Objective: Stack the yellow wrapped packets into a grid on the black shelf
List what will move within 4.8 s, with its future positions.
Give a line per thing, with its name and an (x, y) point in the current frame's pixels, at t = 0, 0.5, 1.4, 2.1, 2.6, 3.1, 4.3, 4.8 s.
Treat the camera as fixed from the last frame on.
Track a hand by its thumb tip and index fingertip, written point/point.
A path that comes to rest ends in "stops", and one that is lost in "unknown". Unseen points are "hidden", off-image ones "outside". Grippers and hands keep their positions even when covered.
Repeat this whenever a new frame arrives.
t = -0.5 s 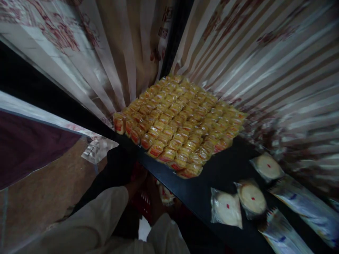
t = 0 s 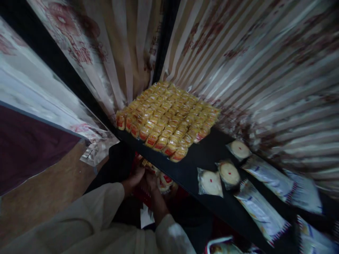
yellow wrapped packet: hidden (149, 176) (205, 169) (202, 137) (202, 135) (201, 136) stops
right hand: (145, 164)/(147, 160) (154, 184)/(154, 172) unknown

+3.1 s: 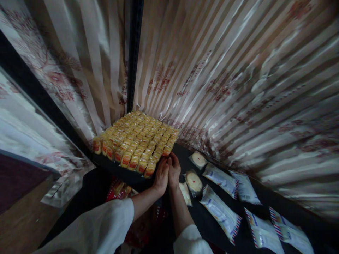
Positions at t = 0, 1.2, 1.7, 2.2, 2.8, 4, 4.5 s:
yellow wrapped packet: hidden hidden hidden (123, 193) (133, 205) (166, 154) (165, 155)

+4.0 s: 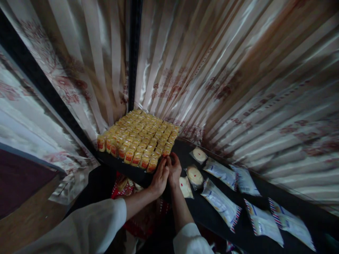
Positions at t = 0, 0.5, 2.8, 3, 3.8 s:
yellow wrapped packet: hidden hidden hidden (133, 201) (167, 184)

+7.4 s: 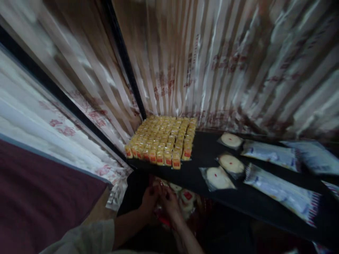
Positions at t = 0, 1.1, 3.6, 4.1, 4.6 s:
yellow wrapped packet: (158, 186) (184, 177) (188, 159) stops
left hand: (161, 190)/(158, 191) (179, 177)/(186, 170) unknown
right hand: (162, 192)/(161, 189) (189, 184)/(186, 172) unknown

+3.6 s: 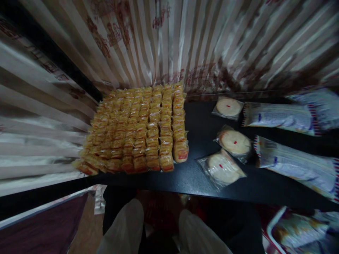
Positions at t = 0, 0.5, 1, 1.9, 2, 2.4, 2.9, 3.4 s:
yellow wrapped packet: hidden hidden (157, 213) (186, 212) (187, 196) (184, 168) (178, 161) (178, 160)

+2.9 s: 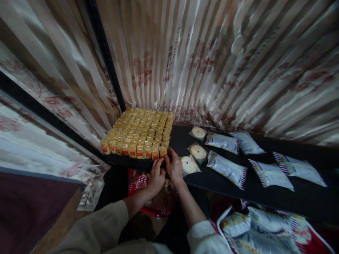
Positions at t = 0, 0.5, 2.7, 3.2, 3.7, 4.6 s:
left hand: (161, 171)/(165, 159) (162, 170)/(165, 157) (167, 167)/(166, 156) (167, 167)/(166, 156) (168, 168)/(166, 156) (157, 176)/(159, 163)

